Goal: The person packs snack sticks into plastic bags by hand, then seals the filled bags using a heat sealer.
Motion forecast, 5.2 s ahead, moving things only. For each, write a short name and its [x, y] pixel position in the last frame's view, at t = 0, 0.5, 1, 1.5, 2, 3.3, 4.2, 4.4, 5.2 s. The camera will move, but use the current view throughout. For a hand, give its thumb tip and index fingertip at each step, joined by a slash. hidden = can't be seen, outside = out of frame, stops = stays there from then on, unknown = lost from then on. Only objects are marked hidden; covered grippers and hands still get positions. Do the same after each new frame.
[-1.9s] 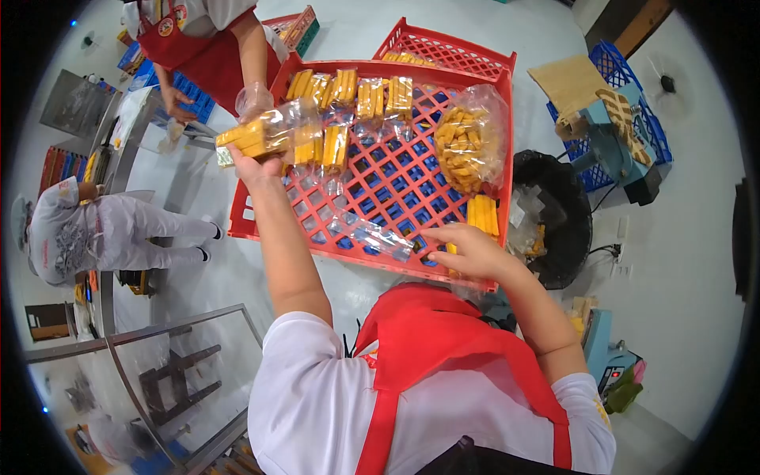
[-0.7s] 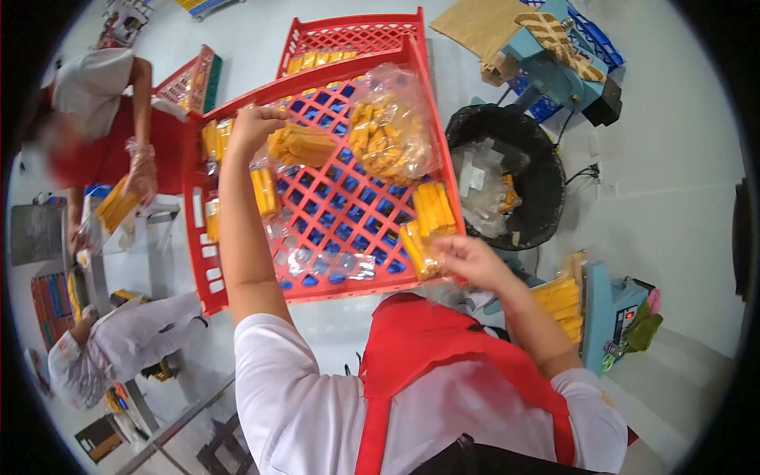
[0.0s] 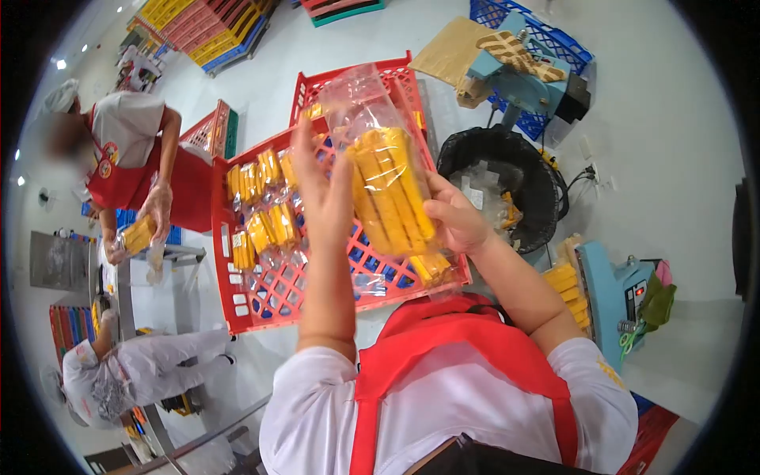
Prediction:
clear bag of yellow snack sticks: [389, 190] [401, 186] [426, 175] [418, 193] [504, 212] [457, 232] [397, 275] stops
left hand: [346, 156]/[305, 122] [398, 196]/[387, 144] [401, 177]/[391, 149] [393, 180]/[415, 162] [484, 182]/[516, 185] [445, 211]/[488, 221] [395, 262]/[392, 255] [392, 261]/[391, 258] [275, 238]/[273, 236]
right hand: [427, 203]/[406, 171] [448, 180]/[432, 159] [448, 194]/[455, 158] [449, 216]/[448, 179] [518, 181]/[501, 177] [524, 179]/[518, 178] [405, 286]/[407, 288] [411, 278]/[411, 276] [415, 259]/[415, 261]

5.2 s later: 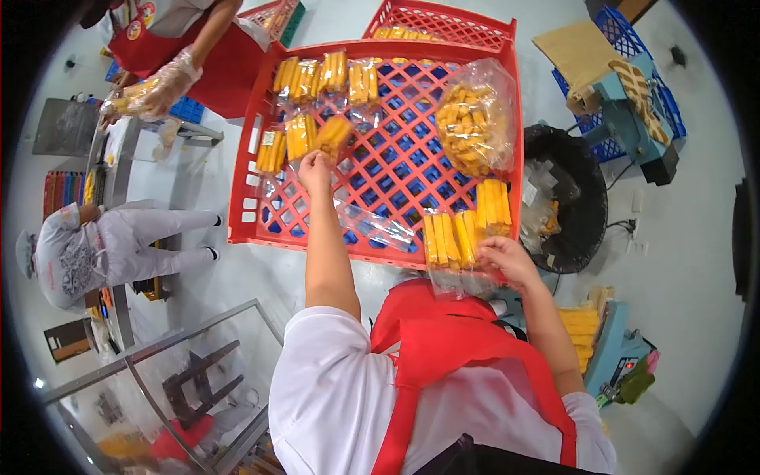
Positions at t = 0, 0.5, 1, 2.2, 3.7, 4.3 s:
clear bag of yellow snack sticks: [334, 134] [453, 220] [548, 190] [559, 205] [546, 188] [544, 193]
left hand: [320, 153]/[319, 150] [438, 150]/[441, 147] [523, 207]/[571, 213] [560, 223]/[581, 221] [500, 175]/[542, 156] [512, 180]/[549, 167]
right hand: [482, 248]/[478, 248] [465, 258]/[447, 181] [600, 206]/[571, 178] [609, 257]/[611, 215] [609, 306]/[604, 276] [576, 289]/[580, 260]

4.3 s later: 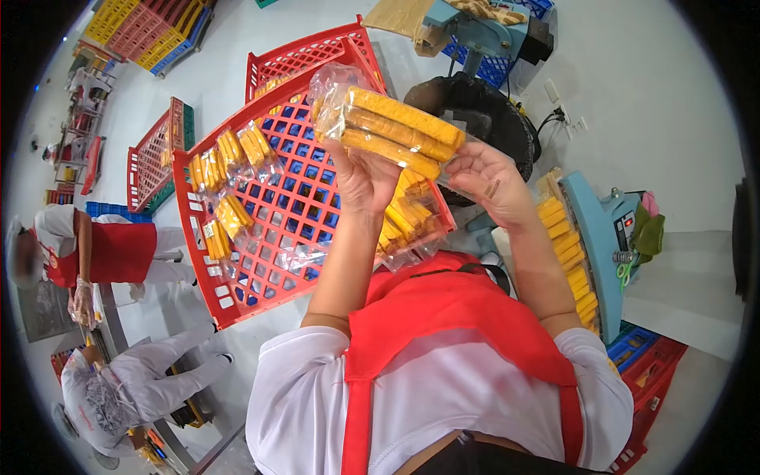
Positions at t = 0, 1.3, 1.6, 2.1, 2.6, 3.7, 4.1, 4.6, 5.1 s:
clear bag of yellow snack sticks: [395, 131] [399, 148] [403, 149] [405, 144] [400, 141] [398, 142] [423, 117] [446, 121] [447, 115]
right hand: [462, 178]/[452, 154] [464, 184]/[454, 177] [459, 188]/[448, 186] [463, 172]/[456, 170] [448, 180]/[450, 164] [448, 178]/[448, 186] [457, 108]/[461, 107] [517, 63]/[511, 58] [481, 124]/[453, 107]

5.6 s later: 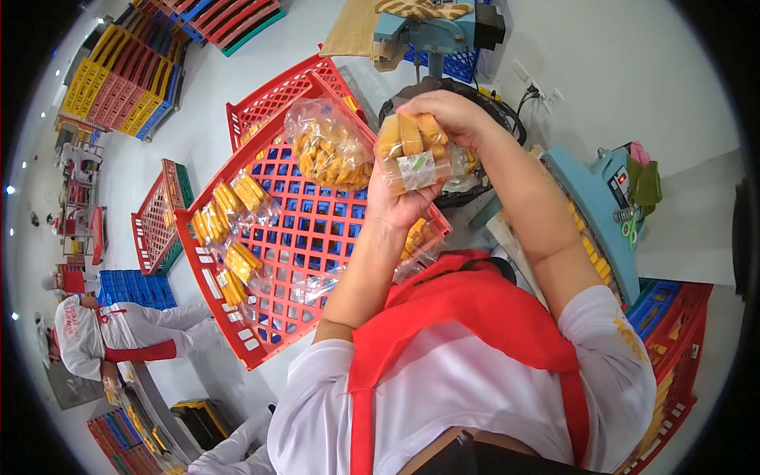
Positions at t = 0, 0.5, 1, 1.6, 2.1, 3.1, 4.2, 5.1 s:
clear bag of yellow snack sticks: [414, 151] [408, 160] [395, 161] [334, 188] [364, 204] stops
clear bag of yellow snack sticks: [249, 191] [249, 191] [249, 191] [249, 191] [249, 191] [246, 218] [304, 130] [319, 116]
left hand: [390, 137]/[419, 125] [393, 143]/[417, 132] [378, 151]/[414, 137] [281, 228]/[310, 206] [335, 217]/[346, 212] [230, 214]/[229, 211] [235, 131]/[199, 102] [306, 142]/[288, 109]
right hand: [406, 111]/[398, 116] [405, 119]/[399, 126] [390, 117]/[389, 120] [347, 207]/[358, 213] [370, 223]/[370, 233] [382, 237]/[381, 246] [379, 122]/[337, 120] [379, 159]/[380, 106]

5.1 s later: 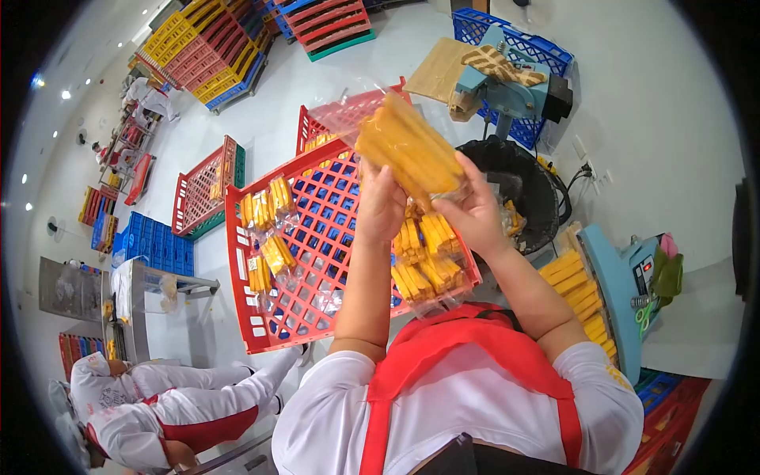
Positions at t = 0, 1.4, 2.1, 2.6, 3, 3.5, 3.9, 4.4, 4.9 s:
clear bag of yellow snack sticks: [407, 148] [451, 207] [367, 244] [374, 246] [383, 255] stops
clear bag of yellow snack sticks: [563, 272] [563, 272] [563, 272] [563, 272] [563, 272] [559, 276] [557, 272] [549, 272] [542, 271]
clear bag of yellow snack sticks: hidden hidden hidden [577, 307] [577, 307] [577, 307] [577, 307] [577, 307] [557, 300]
left hand: [390, 166]/[380, 133] [427, 190]/[457, 187] [328, 252]/[358, 237] [370, 254]/[375, 251] [391, 173]/[397, 173] [591, 283]/[596, 271] [592, 283]/[592, 268] [561, 294]/[570, 248] [561, 271]/[559, 258]
right hand: [444, 198]/[455, 155] [436, 183]/[425, 190] [414, 244]/[414, 249] [437, 274]/[434, 274] [576, 339]/[573, 334] [597, 389]/[603, 383] [609, 360]/[616, 351] [599, 320]/[605, 318] [595, 288]/[596, 288]

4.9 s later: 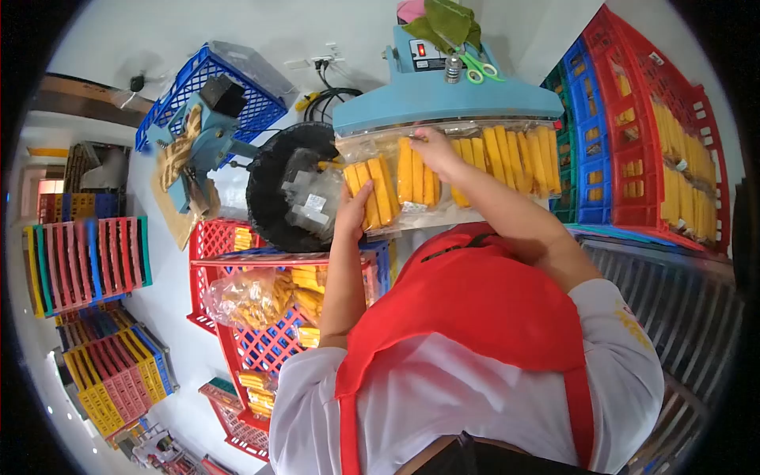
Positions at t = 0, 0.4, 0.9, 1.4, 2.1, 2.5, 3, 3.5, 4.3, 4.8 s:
clear bag of yellow snack sticks: [372, 192] [368, 195] [361, 202] [385, 175] [415, 167] [447, 154] [541, 97] hidden hidden hidden
clear bag of yellow snack sticks: [417, 172] [416, 212] [415, 191] [415, 191] [415, 191] [415, 191] [415, 191] [415, 191] [415, 191] [412, 158]
clear bag of yellow snack sticks: [543, 160] [543, 160] [543, 160] [537, 167] [550, 166] [701, 97] [612, 55] [620, 58] [632, 63] [632, 63]
left hand: [370, 183]/[361, 173] [368, 182]/[360, 173] [360, 195]/[347, 183] [386, 167]/[378, 154] [408, 152]/[424, 148] [453, 138]/[461, 131] [579, 89]/[551, 72] unknown
right hand: [407, 142]/[412, 136] [400, 174]/[401, 159] [484, 142]/[489, 122] [526, 152]/[540, 125] [564, 156]/[565, 131] unknown

